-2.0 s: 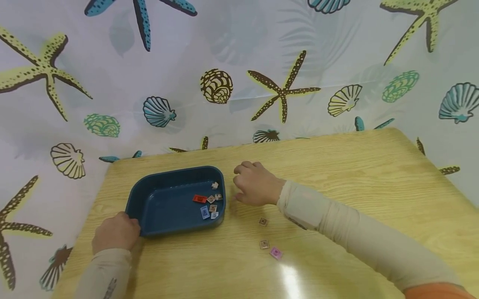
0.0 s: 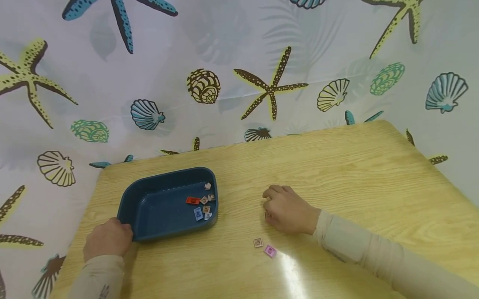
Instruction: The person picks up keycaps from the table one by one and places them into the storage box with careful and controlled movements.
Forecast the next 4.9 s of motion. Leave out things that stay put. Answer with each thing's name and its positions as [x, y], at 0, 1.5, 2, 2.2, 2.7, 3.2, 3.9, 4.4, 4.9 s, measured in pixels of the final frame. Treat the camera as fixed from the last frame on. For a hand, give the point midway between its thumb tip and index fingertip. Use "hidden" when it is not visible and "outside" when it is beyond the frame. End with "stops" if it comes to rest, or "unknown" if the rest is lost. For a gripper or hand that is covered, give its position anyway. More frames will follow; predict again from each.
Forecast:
right hand: [269, 212] [199, 194] [210, 189] [212, 188] [220, 190] [237, 202] [261, 231] [270, 240] [270, 245]

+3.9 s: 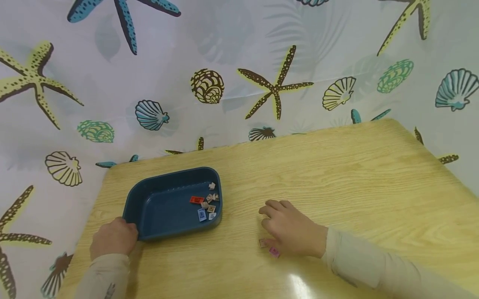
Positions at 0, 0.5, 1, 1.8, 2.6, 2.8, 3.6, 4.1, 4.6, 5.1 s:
pink keycap: [275, 252] [274, 251] [274, 251] [274, 247] [241, 200] [224, 199] [197, 194] hidden hidden hidden
right hand: [266, 232] [274, 241] [274, 246] [275, 242] [246, 200] [230, 198] [205, 192] [207, 190] [210, 191] [215, 193]

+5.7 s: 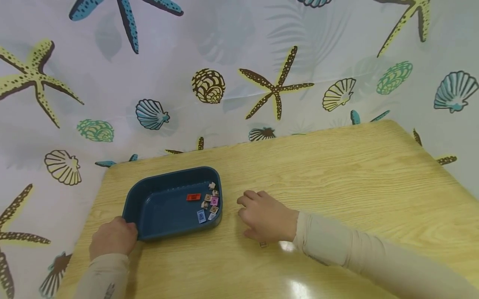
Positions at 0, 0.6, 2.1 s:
brown square keycap: [263, 243] hidden [202, 200]
right hand: [246, 221] [261, 233] [206, 195]

